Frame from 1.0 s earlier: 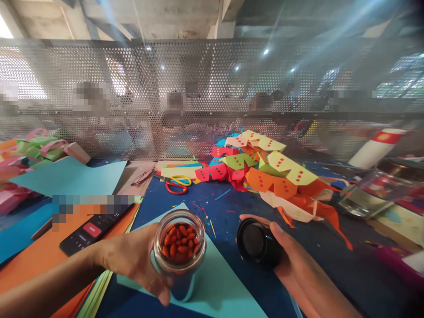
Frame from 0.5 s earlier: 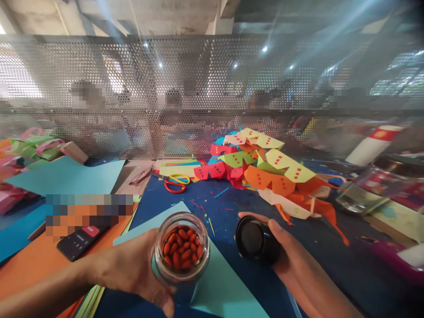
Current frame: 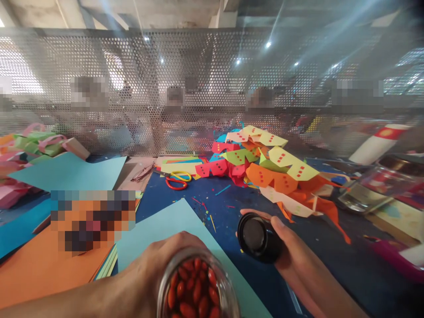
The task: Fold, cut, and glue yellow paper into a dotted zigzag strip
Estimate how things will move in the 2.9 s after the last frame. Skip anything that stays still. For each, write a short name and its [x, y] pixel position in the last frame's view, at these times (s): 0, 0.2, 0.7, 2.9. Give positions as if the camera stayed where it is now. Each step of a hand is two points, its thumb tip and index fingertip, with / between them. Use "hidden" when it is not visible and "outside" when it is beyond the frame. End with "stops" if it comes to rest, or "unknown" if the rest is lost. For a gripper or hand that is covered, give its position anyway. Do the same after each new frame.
clear glass tea bottle with red berries: [196, 290] [203, 304] [206, 298] hidden
left hand: outside/[212, 259] outside/[220, 266] outside/[226, 251] unknown

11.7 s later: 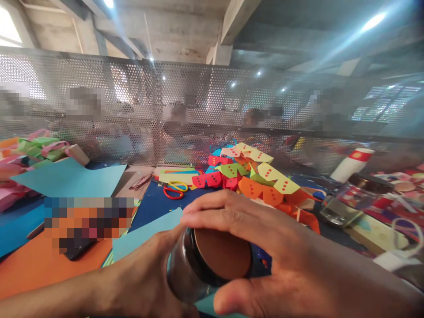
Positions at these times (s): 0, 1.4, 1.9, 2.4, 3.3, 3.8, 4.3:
clear glass tea bottle with red berries: [191, 269] hidden hidden [130, 160] stops
black bottle lid with brown top: [219, 254] hidden hidden [128, 144] stops
right hand: [214, 315]/[185, 223] [232, 217]/[227, 205] [231, 218]/[226, 206] [228, 222]/[223, 209] [228, 226]/[223, 217] [228, 231]/[224, 220] [226, 233]/[221, 224]

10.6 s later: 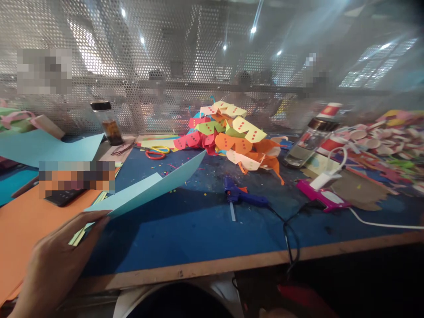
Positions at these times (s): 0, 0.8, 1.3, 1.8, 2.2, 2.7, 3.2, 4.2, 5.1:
light blue paper sheet: [147, 190] [153, 201] [148, 213] [144, 215] [138, 220] [135, 222] stops
left hand: [104, 221]/[104, 216] [115, 230]/[120, 223] [121, 253]/[130, 248] [120, 264]/[132, 252] [117, 268]/[130, 260] [122, 272]/[137, 259] [121, 270]/[138, 258] [123, 281]/[135, 264] [117, 286]/[129, 268]

